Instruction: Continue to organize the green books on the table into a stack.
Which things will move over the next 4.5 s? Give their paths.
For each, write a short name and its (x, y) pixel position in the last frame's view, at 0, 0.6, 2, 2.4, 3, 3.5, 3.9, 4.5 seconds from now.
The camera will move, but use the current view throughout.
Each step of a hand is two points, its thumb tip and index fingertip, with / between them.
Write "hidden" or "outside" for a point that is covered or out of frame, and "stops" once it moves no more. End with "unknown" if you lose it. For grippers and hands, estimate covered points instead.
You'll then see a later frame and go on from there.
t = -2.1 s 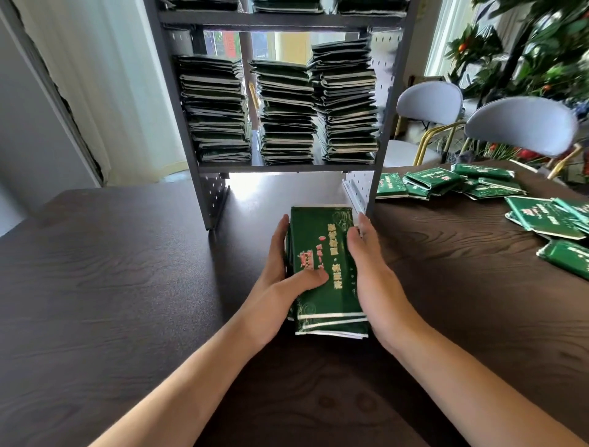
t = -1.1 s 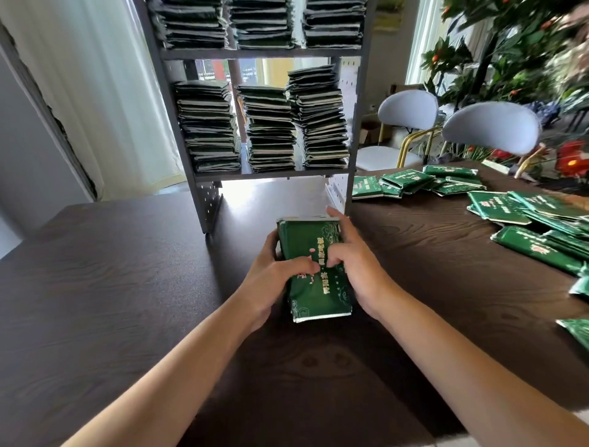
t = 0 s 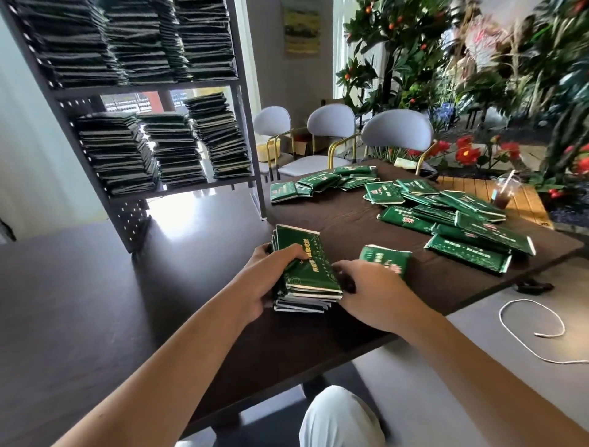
stack of green books: (305, 268) (264, 274) (240, 276) (245, 276) (258, 275) (276, 267) (321, 264) (327, 262)
green book: (384, 263) (312, 272) (244, 269) (245, 271) hidden hidden hidden hidden
left hand: (312, 256)/(292, 250) (266, 261)/(254, 257) (240, 254)/(238, 255) (246, 262)/(242, 249) (264, 301)/(230, 222) (277, 258)/(258, 230) (325, 247)/(306, 237) (330, 244)/(309, 235)
right hand: (333, 288)/(325, 271) (304, 283)/(311, 240) (267, 291)/(241, 264) (243, 261)/(270, 233) (264, 290)/(278, 213) (281, 251)/(287, 218) (325, 231)/(322, 240) (387, 248)/(394, 239)

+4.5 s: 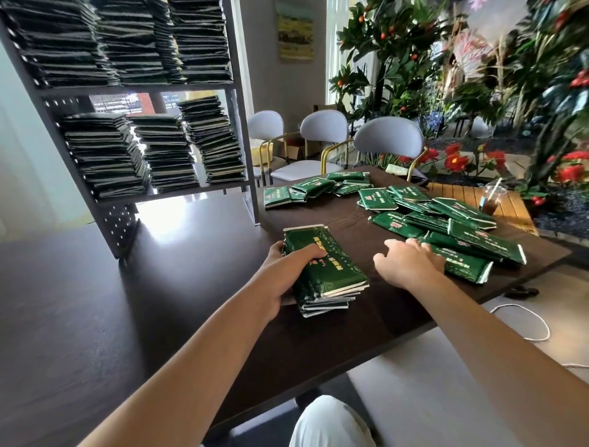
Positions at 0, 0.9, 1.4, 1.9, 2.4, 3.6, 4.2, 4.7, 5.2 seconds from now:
stack of green books: (322, 269) (345, 266) (334, 265) (338, 263) (276, 273) (197, 287) stops
green book: (454, 263) (411, 278) (411, 278) (411, 278) (411, 278) (411, 278) (296, 332) (297, 313) (296, 322)
small bunch of green books: (486, 241) (482, 246) (428, 245) (413, 248) (365, 263) (277, 282) (309, 277) (319, 268) (311, 276)
left hand: (326, 250)/(304, 242) (348, 246)/(325, 236) (334, 245)/(312, 237) (337, 243)/(317, 235) (275, 255)/(271, 260) (203, 249)/(185, 229) (293, 290)/(289, 294) (302, 307)/(304, 294) (303, 309)/(299, 287)
right hand: (382, 255)/(388, 245) (404, 248)/(419, 240) (379, 245)/(383, 233) (400, 247)/(418, 232) (315, 266)/(329, 256) (269, 286)/(294, 252) (294, 271)/(327, 273) (323, 251)/(333, 250) (316, 262)/(319, 256)

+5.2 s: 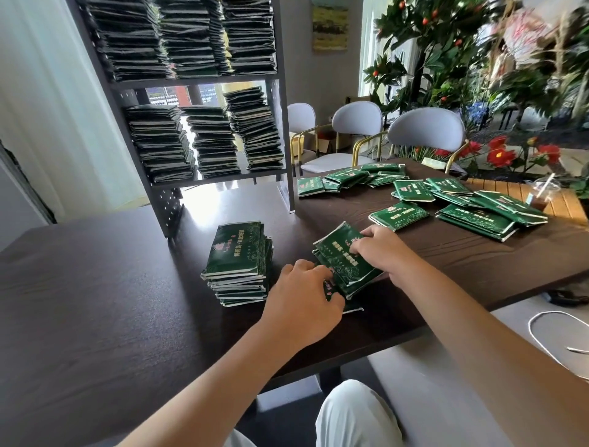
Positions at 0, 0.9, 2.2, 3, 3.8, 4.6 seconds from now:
stack of green books: (237, 263) (237, 263) (239, 262) (255, 258) (285, 252) (285, 251)
small bunch of green books: (349, 258) (327, 248) (238, 221) (253, 231) hidden hidden
left hand: (339, 290)/(334, 271) (324, 266)/(293, 225) (230, 227)/(237, 222) (241, 236)/(253, 251) (274, 230)/(275, 229) (273, 230)/(275, 231)
right hand: (351, 248)/(354, 242) (342, 266)/(346, 222) (245, 224)/(252, 215) (259, 223)/(266, 221) (337, 228)/(343, 221) (344, 233)/(354, 228)

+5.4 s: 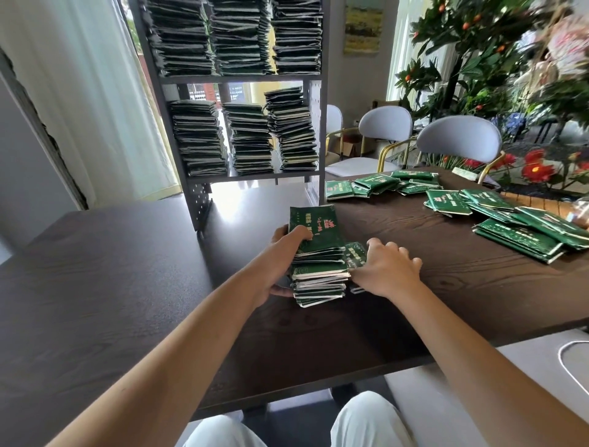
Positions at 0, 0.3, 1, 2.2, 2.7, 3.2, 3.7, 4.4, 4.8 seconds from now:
green book: (357, 263) (361, 267) (358, 196) (320, 228) (319, 227) hidden hidden hidden hidden
pair of green books: (554, 228) (554, 228) (554, 228) (554, 228) (554, 228) (554, 228) (554, 228) (549, 226) (491, 236)
small pile of green books: (519, 240) (519, 240) (519, 240) (519, 240) (519, 240) (519, 240) (519, 240) (496, 239) (464, 255)
left hand: (307, 233)/(302, 231) (317, 231)/(295, 195) (313, 231)/(289, 204) (301, 225)/(305, 222) (290, 216)/(288, 208) (392, 206)/(398, 212) (489, 247)/(491, 237) (476, 250)/(479, 242) (454, 255)/(447, 227)
right hand: (348, 267)/(369, 246) (350, 261)/(363, 241) (364, 203)/(369, 185) (332, 223)/(319, 224) (333, 221)/(324, 221) (403, 204)/(391, 191) (508, 222)/(499, 217) (510, 232)/(519, 222) (466, 251)/(468, 234)

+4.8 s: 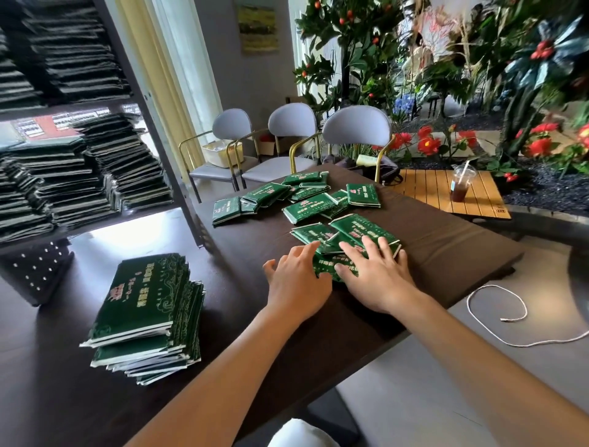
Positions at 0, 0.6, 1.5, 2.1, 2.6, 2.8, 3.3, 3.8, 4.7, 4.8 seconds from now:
pair of green books: (364, 235) (301, 253) (295, 246) (287, 253) (278, 258) (262, 250) (150, 248) (150, 275) (145, 280) (136, 284)
small pile of green books: (335, 265) (300, 284) (287, 310) stops
left hand: (326, 268)/(319, 238) (292, 281)/(289, 260) (275, 269)/(271, 250) (273, 281)/(251, 224) (266, 283)/(240, 224) (251, 261)/(229, 211) (135, 248)/(140, 211) (135, 267)/(123, 238) (131, 286)/(157, 314) (130, 291)/(147, 327)
right hand: (338, 260)/(342, 239) (323, 278)/(310, 256) (310, 256)/(316, 230) (303, 263)/(308, 227) (287, 266)/(286, 234) (266, 250)/(270, 218) (168, 244)/(146, 239) (168, 254)/(158, 262) (143, 274)/(152, 308) (137, 277)/(150, 311)

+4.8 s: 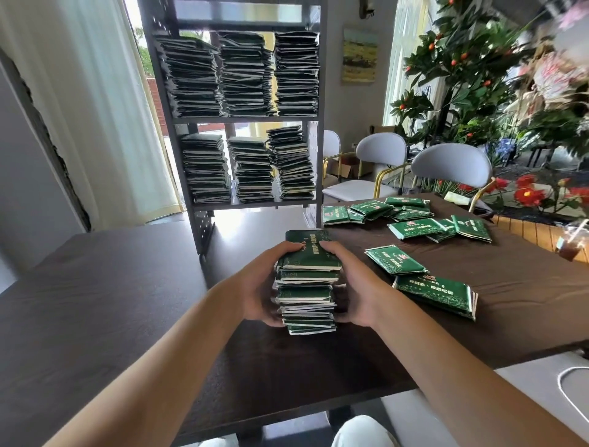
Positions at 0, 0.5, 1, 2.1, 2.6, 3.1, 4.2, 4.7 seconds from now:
stack of green books: (308, 281) (313, 283) (318, 283) (312, 289) (316, 281) (312, 279) (364, 226) (385, 136)
pair of green books: (310, 250) (317, 254) (324, 254) hidden hidden hidden hidden hidden
green book: (396, 260) (396, 260) (381, 260) (315, 241) (320, 245) (314, 246) (367, 193) (391, 83)
left hand: (308, 253)/(311, 283) (314, 257)/(318, 286) (317, 258)/(317, 285) (305, 250)/(317, 281) (308, 246)/(312, 277) (306, 249)/(306, 277) (352, 201)/(369, 219) (379, 112)/(391, 126)
right hand: (315, 244)/(305, 274) (331, 242)/(316, 276) (385, 278)/(388, 259) (306, 241)/(303, 236) (337, 240)/(341, 243) (321, 248)/(319, 272) (377, 197)/(353, 213) (400, 108)/(377, 117)

